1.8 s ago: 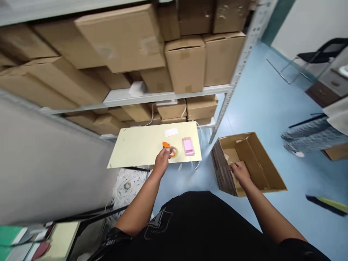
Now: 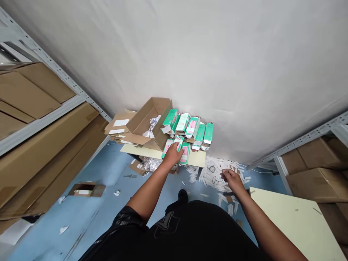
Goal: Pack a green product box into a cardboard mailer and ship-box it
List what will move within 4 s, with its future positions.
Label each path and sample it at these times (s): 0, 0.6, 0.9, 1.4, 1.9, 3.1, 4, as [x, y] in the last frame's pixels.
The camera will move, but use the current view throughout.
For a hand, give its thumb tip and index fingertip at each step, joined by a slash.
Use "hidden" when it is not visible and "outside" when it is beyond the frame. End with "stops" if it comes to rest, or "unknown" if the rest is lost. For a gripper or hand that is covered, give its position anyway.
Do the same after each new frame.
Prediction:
green product box: [171, 119] [171, 119] [172, 116] [172, 111] [217, 126] outside outside
left hand: [183, 149]/[180, 143] [173, 123]/[167, 118] [173, 123]/[169, 118] [173, 118]/[169, 112] [206, 132]/[211, 121] [341, 259]/[317, 220] outside
right hand: [223, 170]/[221, 172] [209, 157]/[208, 160] [211, 157]/[210, 160] [216, 160]/[214, 162] [227, 161]/[225, 163] outside outside

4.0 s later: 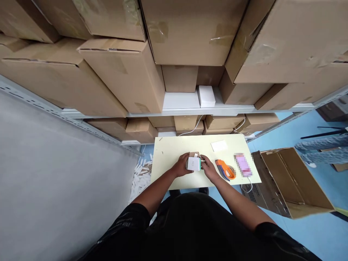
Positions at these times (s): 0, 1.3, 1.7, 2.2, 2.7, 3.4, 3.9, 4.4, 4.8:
green product box: [194, 163] [194, 162] [193, 163] [193, 162] [176, 151] stops
white bottle with strap: hidden [194, 161] [193, 161] [196, 155] [205, 146] [229, 158] [228, 163] [211, 160] [203, 157]
left hand: [194, 173]/[192, 155] [191, 172]/[191, 154] [192, 170]/[192, 156] [195, 168]/[190, 152] [202, 163]/[198, 149] [225, 169]/[226, 161] [228, 178]/[224, 164] [203, 177]/[205, 164] [193, 166]/[201, 161]
right hand: [201, 163]/[199, 157] [197, 166]/[197, 158] [192, 165]/[196, 159] [199, 153]/[202, 149] [223, 130]/[214, 131] [237, 145]/[228, 138] [236, 155]/[227, 144] [218, 152]/[212, 145] [210, 150]/[204, 143]

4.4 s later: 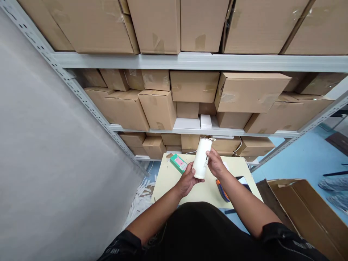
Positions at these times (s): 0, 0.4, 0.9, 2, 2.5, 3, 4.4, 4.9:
white bottle with strap: [202, 158] [197, 157] [198, 153] [199, 154] [196, 155] [195, 162] [193, 158] [194, 164]
left hand: [195, 168]/[199, 164] [189, 162]/[196, 163] [196, 160]/[197, 156] [194, 159]/[198, 157] [192, 159]/[197, 160] [188, 164]/[201, 168] [187, 162]/[194, 160] [187, 166]/[200, 167]
right hand: [206, 151]/[204, 149] [201, 149]/[198, 147] [200, 146]/[200, 143] [201, 145]/[200, 143] [208, 137]/[202, 141] [200, 149]/[199, 140] [203, 149]/[205, 141] [202, 148]/[201, 147]

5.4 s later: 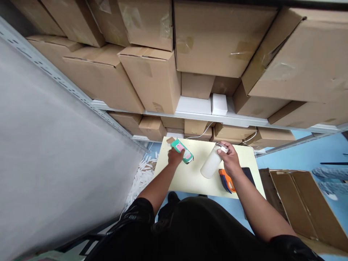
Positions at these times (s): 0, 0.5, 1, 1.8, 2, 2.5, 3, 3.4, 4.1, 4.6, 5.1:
green product box: [182, 151] [184, 151] [200, 153] [210, 154] [203, 158] [196, 160] [197, 161] [200, 159] [203, 158] stops
white bottle with strap: [213, 161] [228, 168] [221, 154] [244, 157] [230, 152] [213, 151] [205, 155] [204, 159] [203, 159] hidden hidden
left hand: [185, 149]/[178, 149] [187, 146]/[174, 138] [196, 160]/[191, 144] [205, 163]/[203, 151] [201, 167]/[197, 154] [198, 169]/[193, 157] [198, 170]/[195, 157] [199, 169]/[197, 157] [201, 170]/[197, 153] [201, 166]/[198, 151] [198, 166]/[203, 156]
right hand: [217, 150]/[221, 143] [229, 160]/[234, 153] [224, 145]/[229, 139] [254, 151]/[259, 147] [241, 145]/[245, 140] [214, 151]/[223, 142] [203, 161]/[209, 150] [201, 164]/[205, 153] [208, 165]/[210, 155] [206, 164]/[208, 156] [206, 165]/[208, 156]

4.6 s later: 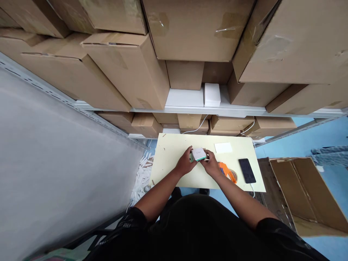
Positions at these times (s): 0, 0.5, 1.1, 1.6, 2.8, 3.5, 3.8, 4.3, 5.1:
green product box: [198, 154] [199, 155] [197, 154] [197, 153] [197, 155] [196, 154] [196, 154] [196, 154] [191, 155]
left hand: [196, 162]/[193, 147] [193, 162]/[198, 151] [193, 154]/[193, 149] [195, 149]/[193, 146] [192, 162]/[195, 153] [192, 159]/[195, 153] [191, 159]/[194, 153] [195, 163]/[191, 150] [189, 163]/[185, 153]
right hand: [202, 159]/[204, 151] [201, 160]/[203, 151] [203, 159]/[201, 153] [199, 161]/[196, 158] [201, 160]/[198, 150] [199, 159]/[197, 150] [199, 160]/[196, 151] [201, 159]/[203, 151] [194, 163]/[193, 156]

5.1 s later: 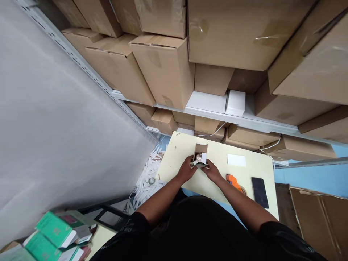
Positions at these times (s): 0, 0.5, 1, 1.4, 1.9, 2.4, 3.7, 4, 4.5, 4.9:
green product box: [200, 159] [185, 148] [186, 150] stops
left hand: [197, 166]/[195, 156] [181, 156]/[183, 150] [182, 154]/[184, 152] [181, 156]/[184, 153] [180, 158]/[183, 150] [182, 156]/[184, 150] [179, 154]/[182, 151] [177, 153]/[180, 151] [180, 157]/[181, 155] [178, 155]/[180, 154]
right hand: [202, 167]/[202, 160] [188, 150]/[191, 150] [190, 154]/[189, 150] [190, 157]/[190, 151] [189, 155]/[190, 148] [188, 153]/[191, 145] [188, 154]/[191, 151] [187, 154]/[189, 156] [187, 157]/[188, 158] [186, 155]/[187, 160]

